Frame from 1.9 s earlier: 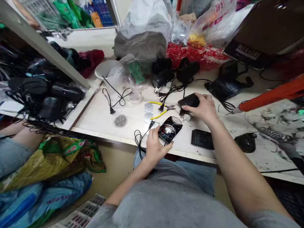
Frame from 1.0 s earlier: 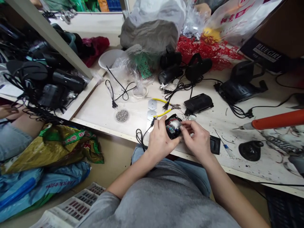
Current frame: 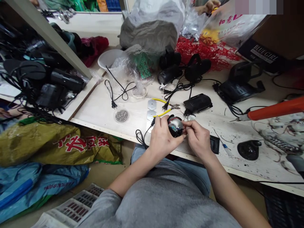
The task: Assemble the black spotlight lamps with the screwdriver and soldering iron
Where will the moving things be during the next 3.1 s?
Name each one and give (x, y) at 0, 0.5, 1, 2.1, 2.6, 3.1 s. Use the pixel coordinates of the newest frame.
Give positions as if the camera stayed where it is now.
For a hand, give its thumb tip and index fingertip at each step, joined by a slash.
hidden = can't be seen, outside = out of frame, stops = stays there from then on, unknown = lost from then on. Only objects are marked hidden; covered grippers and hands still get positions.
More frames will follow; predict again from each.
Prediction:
white round LED module: (176, 124) (175, 125) (175, 125) (205, 142) (205, 142) hidden
left hand: (183, 134)/(169, 117) (178, 135)/(169, 119) (177, 137)/(167, 123) (177, 138)/(162, 115) (84, 83)/(57, 74) (216, 154)/(225, 134)
right hand: (188, 127)/(181, 124) (180, 126)/(181, 127) (184, 126)/(182, 128) unknown

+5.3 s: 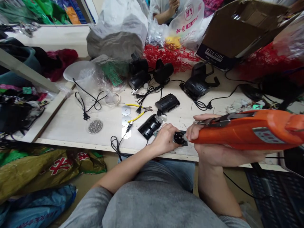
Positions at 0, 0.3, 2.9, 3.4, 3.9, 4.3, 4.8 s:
black perforated round disc: (179, 137) (179, 137) hidden (126, 119) (125, 116) (130, 117) (129, 118)
orange electric screwdriver: (247, 132) (242, 129) hidden (248, 145) (243, 138) (243, 137) (232, 134)
left hand: (180, 144)/(179, 136) (181, 144)/(179, 137) (176, 115)/(176, 117) (131, 120)/(126, 114) (133, 117)/(126, 113) (138, 113)/(131, 105) (177, 141)/(177, 133)

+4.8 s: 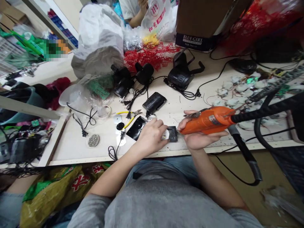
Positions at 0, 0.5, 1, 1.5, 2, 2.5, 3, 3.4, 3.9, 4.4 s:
white round LED module: (165, 134) (139, 130) (161, 133) (162, 135) (161, 133) stops
orange electric screwdriver: (207, 122) (212, 123) (198, 125) (195, 123) (197, 124) (200, 122) (198, 121) (192, 120) (181, 117) (182, 114)
left hand: (167, 139)/(166, 130) (141, 134)/(134, 126) (161, 136)/(157, 129) (161, 137)/(159, 132) (163, 135)/(159, 129) (164, 135)/(159, 129) (164, 135)/(161, 130) (164, 135)/(162, 129) (164, 134)/(163, 128) (165, 134)/(161, 126)
right hand: (230, 132)/(185, 115) (241, 142)/(182, 116) (225, 137)/(175, 118) (220, 134)/(173, 119) (225, 138)/(175, 120) (228, 136)/(177, 116) (223, 138)/(169, 115) (214, 134)/(165, 117) (194, 127)/(159, 119) (207, 124)/(160, 114)

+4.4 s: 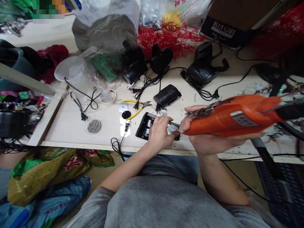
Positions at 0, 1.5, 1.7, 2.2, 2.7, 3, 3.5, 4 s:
orange electric screwdriver: (230, 118) (191, 112) (189, 108) (175, 96) (175, 98) (246, 103) (223, 108) (212, 104)
right hand: (272, 138)/(193, 111) (187, 115)/(167, 113) (202, 114)/(164, 108) (214, 98)/(160, 106) (200, 98)/(160, 109) (289, 120)/(192, 102) (268, 124)/(188, 108) (247, 111)/(180, 109)

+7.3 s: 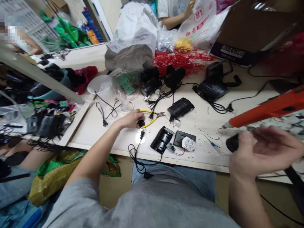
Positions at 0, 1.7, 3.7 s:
black perforated round disc: (141, 123) (187, 127) (202, 149)
orange electric screwdriver: (268, 109) (271, 162) (302, 171)
left hand: (137, 126)/(142, 121) (189, 129)/(180, 134) (200, 150)/(194, 152)
right hand: (240, 131)/(265, 127) outside/(282, 155) outside

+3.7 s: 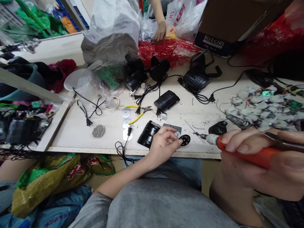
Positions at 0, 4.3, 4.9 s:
white round LED module: (176, 134) (170, 134) (170, 133)
black perforated round disc: (185, 140) (176, 133) (176, 133)
orange electric screwdriver: (259, 152) (199, 123) (208, 116)
left hand: (183, 141)/(178, 143) (179, 142)/(174, 130) (180, 142)/(174, 128)
right hand: (286, 151)/(287, 143) (174, 119)/(182, 114) (187, 107)/(193, 102)

